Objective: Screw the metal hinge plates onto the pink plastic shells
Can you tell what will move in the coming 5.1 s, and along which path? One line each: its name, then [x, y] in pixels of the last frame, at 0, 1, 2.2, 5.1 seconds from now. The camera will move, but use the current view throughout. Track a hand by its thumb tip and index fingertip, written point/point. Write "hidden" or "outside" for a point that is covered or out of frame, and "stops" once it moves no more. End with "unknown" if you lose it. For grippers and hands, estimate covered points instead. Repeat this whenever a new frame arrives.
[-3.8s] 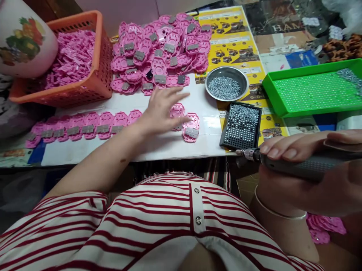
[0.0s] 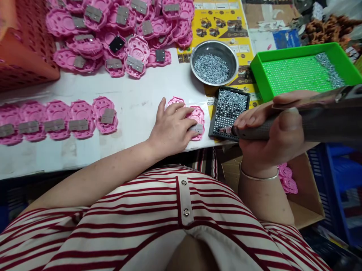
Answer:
grey electric screwdriver: [300, 126] hidden [310, 126] [295, 141]
left hand: [197, 129]/[197, 125] [210, 133]/[208, 137] [191, 128]/[191, 130] [191, 125]/[191, 127]

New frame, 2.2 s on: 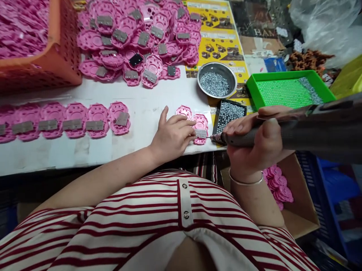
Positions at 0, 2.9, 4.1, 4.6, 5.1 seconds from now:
grey electric screwdriver: [291, 132] [282, 141] [275, 115] [281, 141] [277, 141]
left hand: [195, 133]/[194, 135] [196, 130]/[196, 132] [197, 140]/[197, 140] [198, 139]/[198, 139] [200, 141]/[199, 140]
right hand: [266, 119]/[264, 110] [303, 134]/[290, 119] [238, 116]/[236, 109] [275, 124]/[263, 104] [305, 125]/[273, 119]

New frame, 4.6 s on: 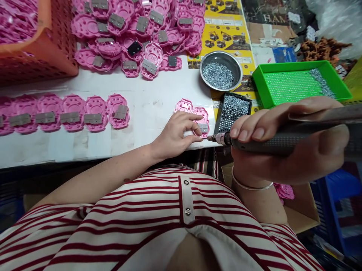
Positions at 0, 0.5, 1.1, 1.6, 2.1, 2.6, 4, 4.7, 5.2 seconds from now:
grey electric screwdriver: [294, 135] [291, 135] [277, 117] [279, 116] [281, 114] [315, 134] [271, 107] [268, 108] [266, 101]
left hand: [200, 134]/[200, 135] [202, 137]/[201, 136] [202, 137]/[201, 123] stops

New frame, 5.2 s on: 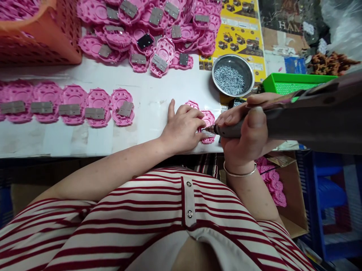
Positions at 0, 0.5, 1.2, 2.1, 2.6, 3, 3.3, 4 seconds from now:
grey electric screwdriver: [288, 119] [304, 136] [327, 163] [323, 168] [315, 164] [339, 161] [340, 156] [333, 146]
pink plastic shell with hinge plate: [207, 126] [207, 126] [177, 71] [171, 61] stops
pink plastic shell with hinge plate: [192, 113] [192, 113] [192, 113] [193, 118] [189, 115] [207, 130] stops
left hand: [209, 133]/[206, 130] [207, 132]/[205, 129] [185, 86]/[172, 73] [187, 128]/[191, 123] [185, 118]/[189, 117] [202, 134]/[202, 130] [201, 135]/[201, 129] [200, 138]/[201, 130]

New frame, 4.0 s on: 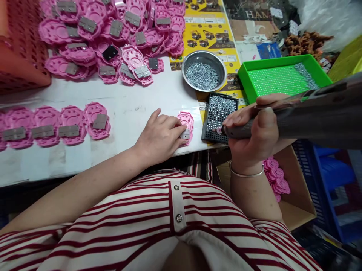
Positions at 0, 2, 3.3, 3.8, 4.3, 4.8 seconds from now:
grey electric screwdriver: [294, 122] [265, 89] [286, 131] [255, 121] [261, 107] [298, 125]
left hand: [184, 137]/[185, 129] [188, 133]/[186, 133] [189, 142]/[186, 125] stops
right hand: [259, 113]/[257, 100] [204, 102]/[202, 96] [285, 113]/[278, 101] [216, 123]/[216, 103] [203, 114]/[196, 115] [268, 111]/[264, 97]

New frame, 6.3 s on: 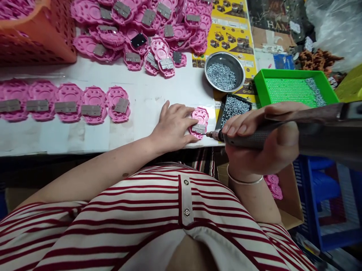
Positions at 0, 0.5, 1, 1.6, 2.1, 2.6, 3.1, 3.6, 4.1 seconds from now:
grey electric screwdriver: [294, 135] [278, 117] [281, 104] [313, 128] [311, 133] [298, 142] [280, 116] [277, 101] [285, 100]
left hand: [198, 138]/[199, 123] [198, 136]/[200, 125] [198, 136]/[199, 126] [200, 140]/[200, 128] [203, 142]/[205, 121] [208, 140]/[206, 140] [203, 139]/[203, 125] stops
right hand: [277, 129]/[271, 113] [235, 117]/[237, 99] [223, 109]/[223, 104] [288, 115]/[285, 105] [315, 121]/[303, 109] [330, 123]/[292, 118] [248, 108]/[246, 95] [233, 99]/[230, 89] [238, 99]/[234, 92]

